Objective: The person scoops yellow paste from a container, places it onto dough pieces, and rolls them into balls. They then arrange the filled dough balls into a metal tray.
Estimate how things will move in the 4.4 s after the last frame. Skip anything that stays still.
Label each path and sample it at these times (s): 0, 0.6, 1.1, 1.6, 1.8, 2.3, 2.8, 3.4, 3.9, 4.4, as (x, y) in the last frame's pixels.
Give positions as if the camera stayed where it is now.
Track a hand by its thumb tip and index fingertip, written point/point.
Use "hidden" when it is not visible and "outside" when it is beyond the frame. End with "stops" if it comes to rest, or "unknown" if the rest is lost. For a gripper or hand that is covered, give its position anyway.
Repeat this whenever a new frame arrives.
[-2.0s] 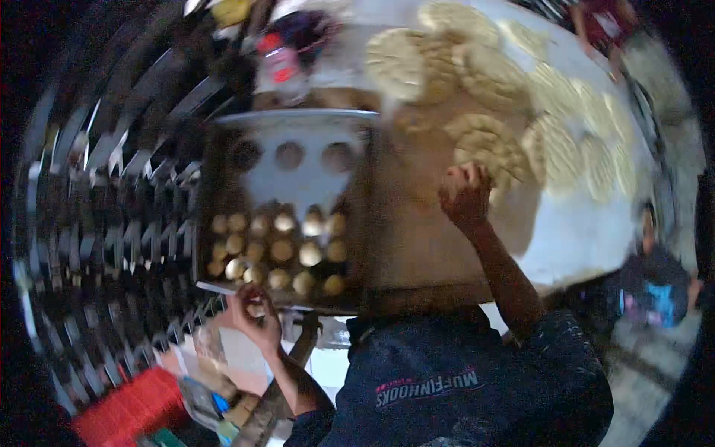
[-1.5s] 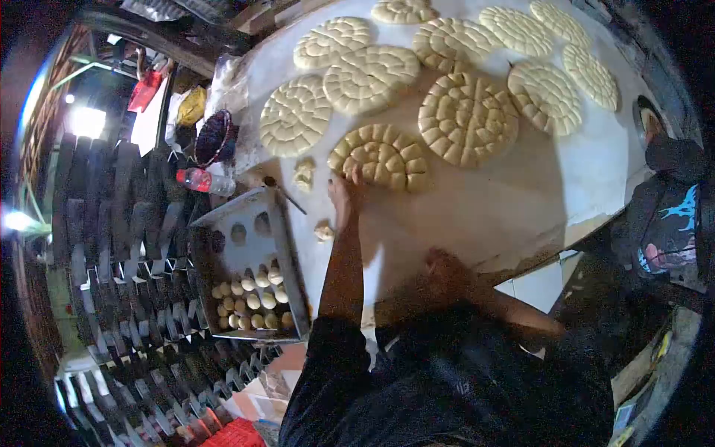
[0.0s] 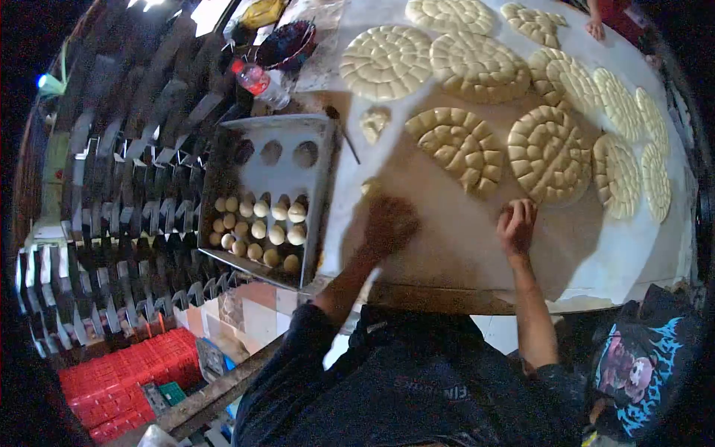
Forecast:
dough ball: (393, 220) (280, 190) (304, 187) stops
dough ball: (508, 220) (388, 206) (288, 187) stops
dough ball: hidden hidden hidden (423, 120) (397, 126) (396, 259) (377, 252) (406, 217) (400, 210) (311, 215)
dough ball: hidden hidden hidden hidden hidden (426, 252) (507, 280) (503, 228) (507, 216) (460, 229)
left hand: (413, 228)/(409, 218) (280, 203)/(279, 182) (294, 219)/(283, 191) (434, 119)/(420, 113) (409, 127)/(403, 121) (403, 262)/(401, 255) (402, 258)/(399, 245) (427, 221)/(423, 215) (417, 212)/(417, 209) (300, 233)/(301, 215)
right hand: (502, 212)/(508, 213) (358, 218)/(363, 206) (393, 223)/(399, 218) (515, 257)/(518, 257) (513, 258)/(516, 257) (428, 255)/(439, 250) (508, 273)/(516, 269) (503, 232)/(507, 222) (505, 208)/(510, 205) (450, 219)/(453, 222)

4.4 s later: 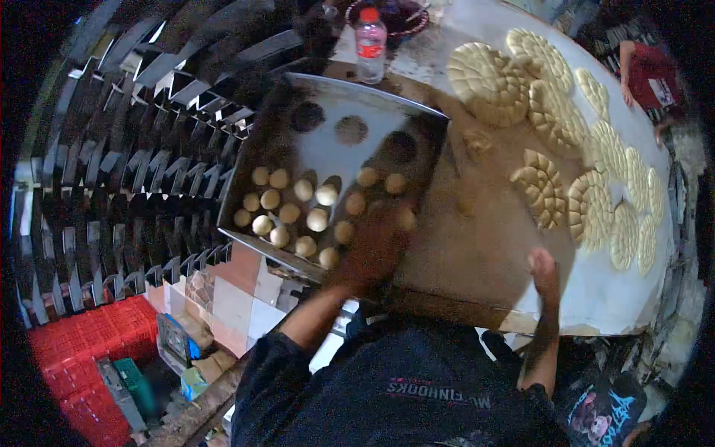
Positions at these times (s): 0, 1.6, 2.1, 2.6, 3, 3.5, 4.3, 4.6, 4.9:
dough ball: (406, 220) (329, 167) stops
dough ball: (534, 261) (313, 164) stops
dough ball: hidden (483, 207) (470, 278) (483, 248) (458, 269) (456, 248) (273, 156) stops
dough ball: hidden hidden (489, 285) (552, 283) (552, 286) (557, 270) (362, 168) (292, 158) (292, 158)
left hand: (396, 239)/(397, 218) (499, 217)/(491, 204) (474, 274)/(473, 268) (504, 265)/(500, 255) (485, 272)/(479, 268) (482, 259)/(476, 252) (277, 162)/(272, 145) (268, 206)/(245, 178) (474, 280)/(478, 256)
right hand: (532, 252)/(528, 253) (559, 295)/(561, 296) (492, 292)/(508, 280) (552, 286)/(560, 282) (555, 280)/(559, 273) (559, 269)/(563, 266) (346, 177)/(349, 155) (310, 170)/(311, 158) (518, 218)/(520, 222)

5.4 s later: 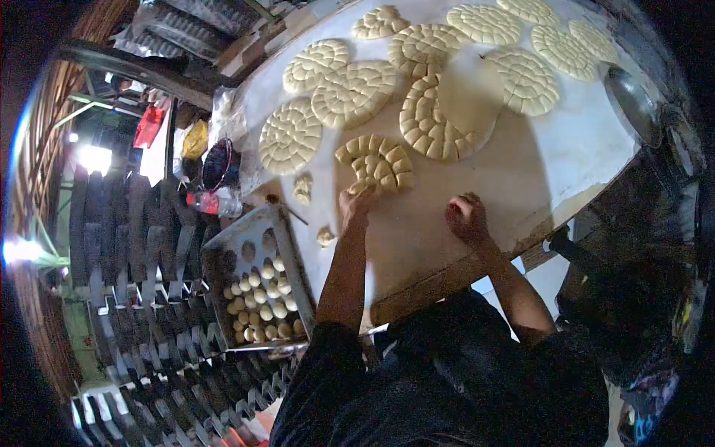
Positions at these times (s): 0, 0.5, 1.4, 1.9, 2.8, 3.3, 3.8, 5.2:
dough ball: (357, 190) (362, 270) (405, 277) (397, 279) (268, 240) (270, 227) stops
dough ball: hidden (376, 265) (449, 253) (452, 242) (309, 228) (274, 244) stops
dough ball: hidden hidden hidden hidden hidden hidden (376, 179) (401, 253)
left hand: (372, 186)/(365, 186) (351, 275)/(357, 270) (416, 270)/(407, 267) (393, 255)/(387, 251) (253, 246)/(248, 240) (331, 258)/(325, 249) (385, 168)/(370, 174) (411, 249)/(405, 241)
right hand: (450, 209)/(454, 206) (368, 283)/(363, 268) (438, 242)/(440, 235) (447, 232)/(441, 224) (284, 243)/(283, 231) (335, 223)/(339, 219) (459, 214)/(464, 210) (425, 240)/(425, 232)

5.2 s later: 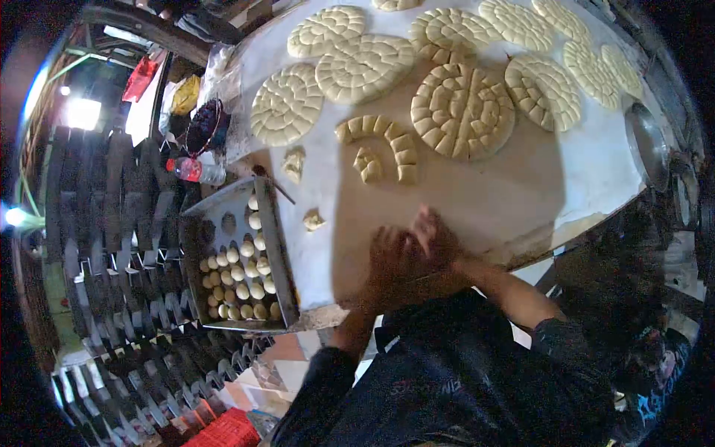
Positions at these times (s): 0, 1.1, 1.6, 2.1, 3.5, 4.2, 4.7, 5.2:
dough ball: (391, 246) (365, 280) (235, 228) (242, 229) stops
dough ball: (422, 234) (451, 231) (241, 208) stops
dough ball: (364, 158) (364, 158) (364, 158) (364, 158) (349, 262) (231, 234) stops
dough ball: (371, 172) (371, 172) (371, 172) (371, 172) (467, 208) (346, 214) (229, 219) (229, 219)
left hand: (404, 246)/(399, 237) (364, 282)/(358, 263) (230, 234)/(212, 225) (344, 172)/(335, 162) (364, 249)/(362, 243) (230, 243)/(223, 232) (229, 244)/(200, 228) (420, 159)/(396, 155)
right hand: (421, 240)/(421, 230) (425, 227)/(430, 226) (223, 227)/(220, 215) (374, 240)/(379, 239) (457, 209)/(458, 203) (316, 217)/(326, 210) (241, 224)/(243, 216) (474, 212)/(478, 211)

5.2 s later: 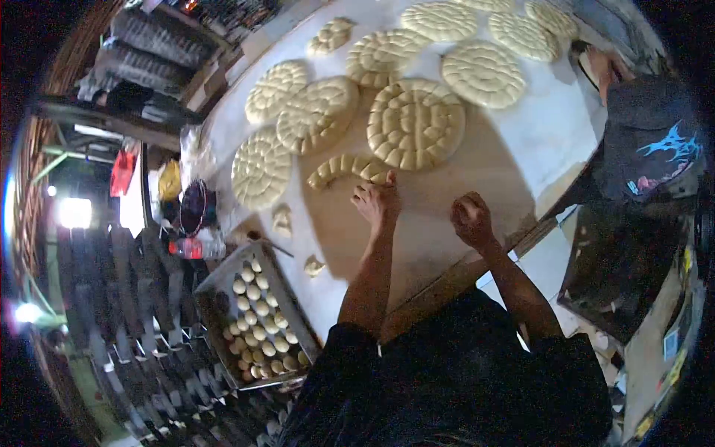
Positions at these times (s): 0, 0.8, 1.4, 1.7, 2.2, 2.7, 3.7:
dough ball: (378, 184) (357, 304) (356, 262) (364, 303) (349, 293) (324, 326) (220, 313)
dough ball: hidden (374, 291) (417, 220) (445, 224) (425, 211) (425, 236) (216, 296)
left hand: (390, 181)/(368, 184) (366, 298)/(357, 292) (372, 254)/(360, 249) (384, 289)/(379, 285) (360, 282)/(357, 280) (337, 320)/(329, 306) (346, 228)/(335, 218)
right hand: (453, 211)/(456, 208) (384, 290)/(384, 281) (415, 223)/(417, 213) (439, 235)/(435, 229) (422, 210)/(417, 207) (412, 230)/(420, 227) (395, 225)/(403, 223)

